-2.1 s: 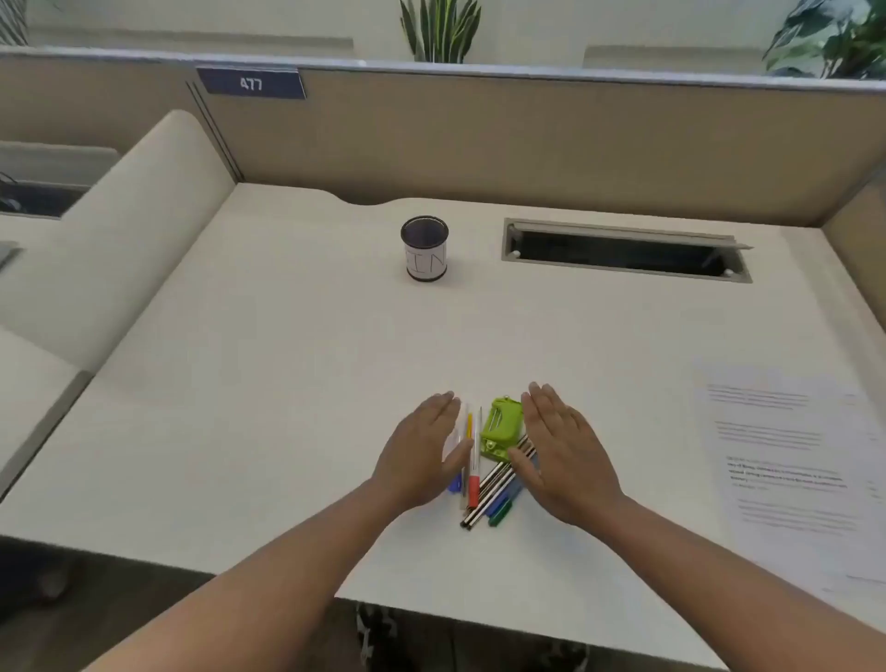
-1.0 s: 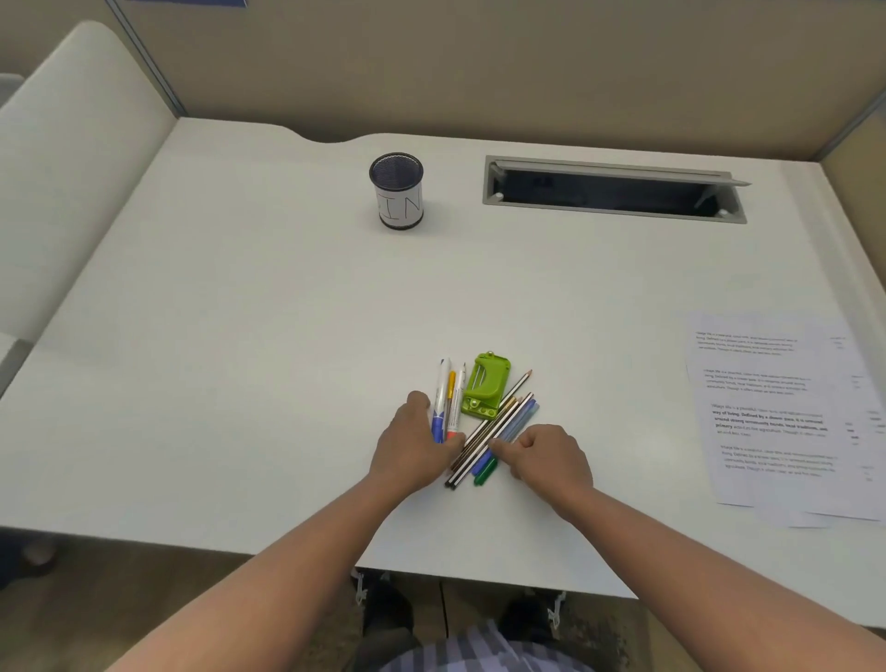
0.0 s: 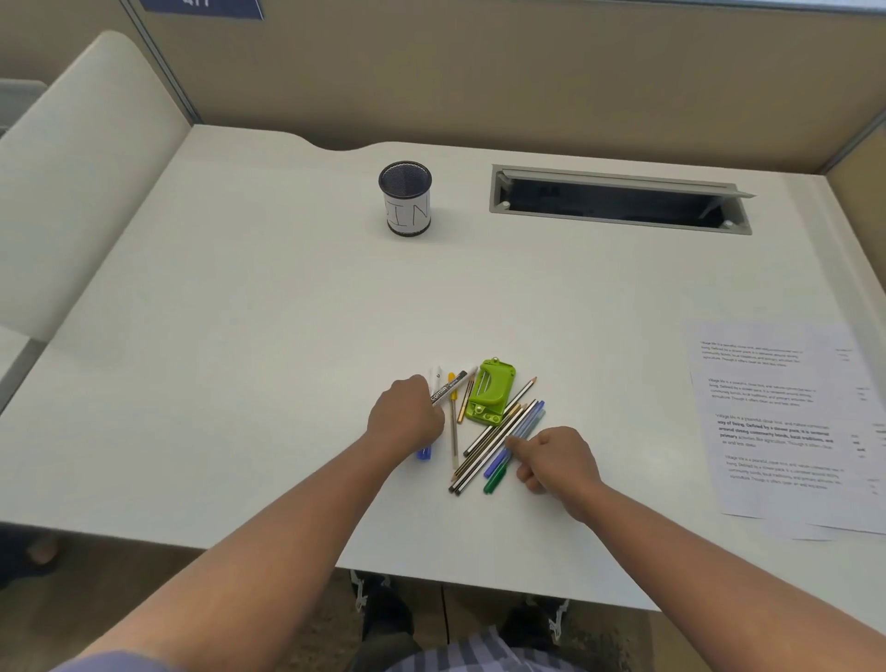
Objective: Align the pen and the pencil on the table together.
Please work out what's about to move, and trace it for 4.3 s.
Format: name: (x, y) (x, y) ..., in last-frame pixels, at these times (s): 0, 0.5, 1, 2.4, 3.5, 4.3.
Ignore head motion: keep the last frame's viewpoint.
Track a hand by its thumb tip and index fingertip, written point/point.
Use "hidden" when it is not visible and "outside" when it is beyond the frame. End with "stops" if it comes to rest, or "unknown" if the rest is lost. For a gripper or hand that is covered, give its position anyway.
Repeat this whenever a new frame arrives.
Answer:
bunch of pens and pencils: (473, 432) (472, 433) (466, 436) (447, 427) (454, 414) (432, 406)
left hand: (430, 405)/(420, 407) (412, 411)/(403, 419) (448, 430)/(455, 416) (433, 407)/(426, 413) (433, 404)/(427, 403) (413, 409)/(407, 413)
right hand: (509, 437)/(525, 463) (513, 436)/(533, 461) (555, 454)/(569, 464) (535, 445)/(522, 412) (518, 463)/(509, 442) (534, 450)/(518, 446)

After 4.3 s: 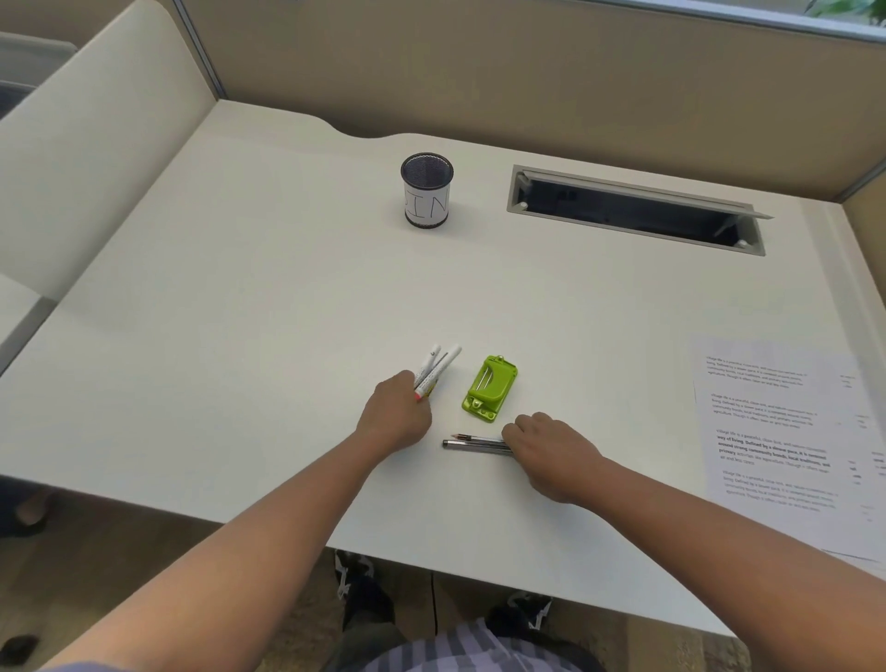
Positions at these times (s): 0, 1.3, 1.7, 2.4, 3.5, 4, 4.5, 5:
bunch of pens and pencils: (438, 396) (377, 352) (232, 317) (247, 315) (228, 313) stops
left hand: (417, 398)/(411, 402) (377, 350)/(378, 340) (228, 312)/(235, 308) (227, 340)/(226, 304) (220, 333)/(208, 305) (221, 335)/(202, 300) (221, 335)/(197, 297) (216, 341)/(200, 324)
right hand: (534, 448)/(518, 444) (369, 367)/(350, 355) (218, 347)/(186, 329) (269, 309)/(258, 308) (243, 322)/(220, 293) (249, 322)/(228, 289) (250, 323)/(227, 287) (256, 321)/(245, 312)

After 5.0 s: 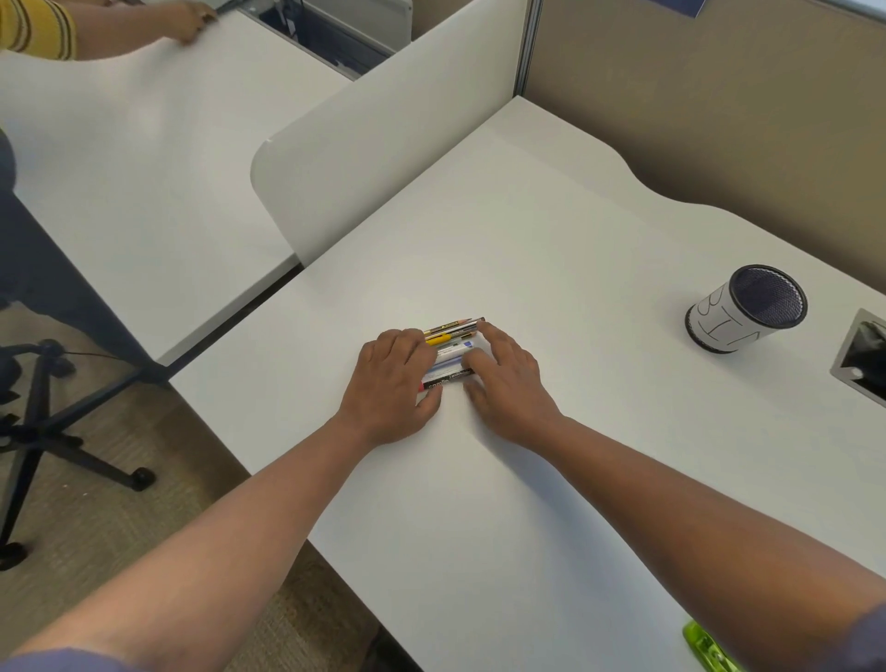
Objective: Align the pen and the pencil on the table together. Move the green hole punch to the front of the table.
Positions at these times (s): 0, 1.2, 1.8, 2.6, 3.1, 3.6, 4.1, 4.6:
bunch of pens and pencils: (444, 355) (434, 347) (450, 348) (407, 344) stops
green hole punch: (709, 647) (709, 647) (709, 647) (765, 665) (767, 641) (826, 572) (877, 470) outside
left hand: (433, 389)/(424, 361) (426, 361)/(413, 348) (452, 383)/(439, 332) (754, 664)/(727, 587) outside/(749, 642) (802, 575)/(809, 575) (839, 451)/(862, 441) (850, 463)/(880, 432)
right hand: (477, 381)/(469, 364) (466, 351)/(449, 331) (477, 362)/(471, 325) (789, 653)/(785, 590) outside/(784, 609) (807, 592)/(838, 556) (875, 489)/outside outside

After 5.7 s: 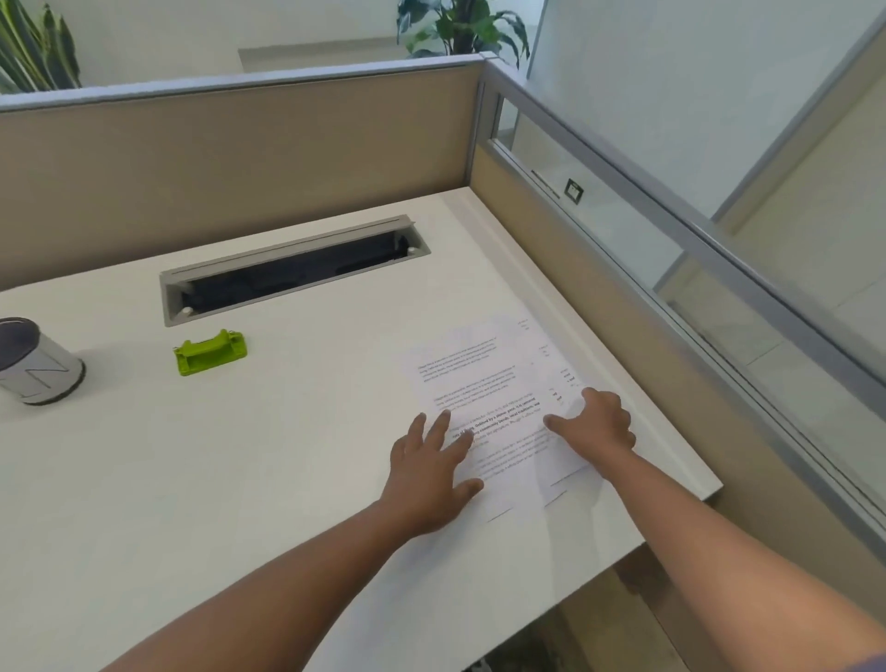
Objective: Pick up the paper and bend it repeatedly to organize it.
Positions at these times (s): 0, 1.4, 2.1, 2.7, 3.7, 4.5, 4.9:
stack of printed paper sheets: (494, 409) (468, 396) (286, 471) (221, 414) (258, 415) stops
left hand: (481, 477)/(469, 425) (449, 440)/(406, 391) (53, 511)/(93, 475) outside (21, 515)/(10, 486) (2, 550)/(27, 515) (25, 546)/(48, 506)
right hand: (546, 418)/(586, 399) (539, 427)/(527, 398) (264, 488)/(247, 450) (189, 464)/(181, 433) (217, 447)/(201, 427) (224, 473)/(186, 466) (228, 484)/(189, 475)

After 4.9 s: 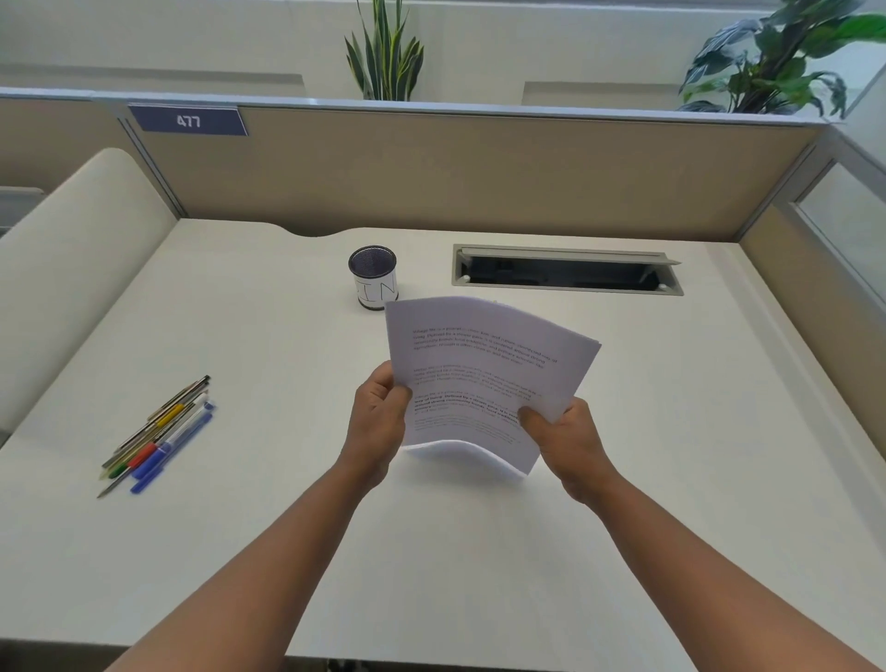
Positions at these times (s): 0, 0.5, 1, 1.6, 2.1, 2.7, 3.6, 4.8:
stack of printed paper sheets: (480, 380) (476, 377) (475, 381) (473, 385) (476, 385) (471, 375) (457, 360) (470, 380)
left hand: (407, 391)/(429, 372) (406, 397)/(429, 380) (408, 402)/(426, 397) (403, 407)/(422, 396) (412, 404)/(430, 399) (416, 387)/(423, 387) (388, 387)/(364, 374) (403, 417)/(414, 402)
right hand: (525, 412)/(510, 392) (520, 417)/(500, 404) (519, 421)/(499, 407) (517, 422)/(498, 410) (520, 426)/(503, 419) (515, 419)/(504, 405) (522, 408)/(516, 389) (522, 436)/(519, 446)

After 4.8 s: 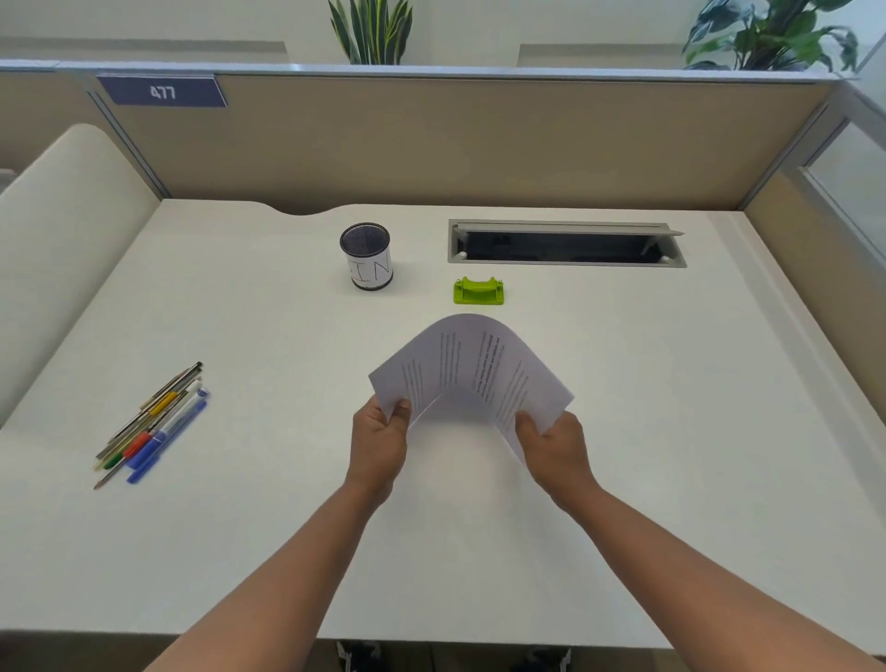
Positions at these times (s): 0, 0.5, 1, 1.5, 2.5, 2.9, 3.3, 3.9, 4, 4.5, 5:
stack of printed paper sheets: (469, 360) (465, 359) (461, 357) (449, 342) (452, 354) (448, 347) (460, 354) (458, 354) (460, 361) (456, 345) (429, 332)
left hand: (401, 400)/(412, 384) (397, 405)/(411, 389) (390, 400)/(404, 388) (381, 398)/(389, 378) (391, 367)/(351, 323) (394, 361)/(406, 349) (399, 378)/(414, 364) (400, 386)/(415, 372) (401, 386)/(417, 373) (397, 375)/(405, 367) (412, 383)/(405, 363)
right hand: (523, 416)/(520, 425) (521, 424)/(527, 441) (525, 424)/(518, 428) (532, 383)/(535, 387) (510, 380)/(492, 368) (512, 373)/(494, 365) (511, 392)/(490, 387) (512, 399)/(487, 389) (513, 400)/(488, 390) (515, 389)/(505, 374) (497, 396)/(496, 372)

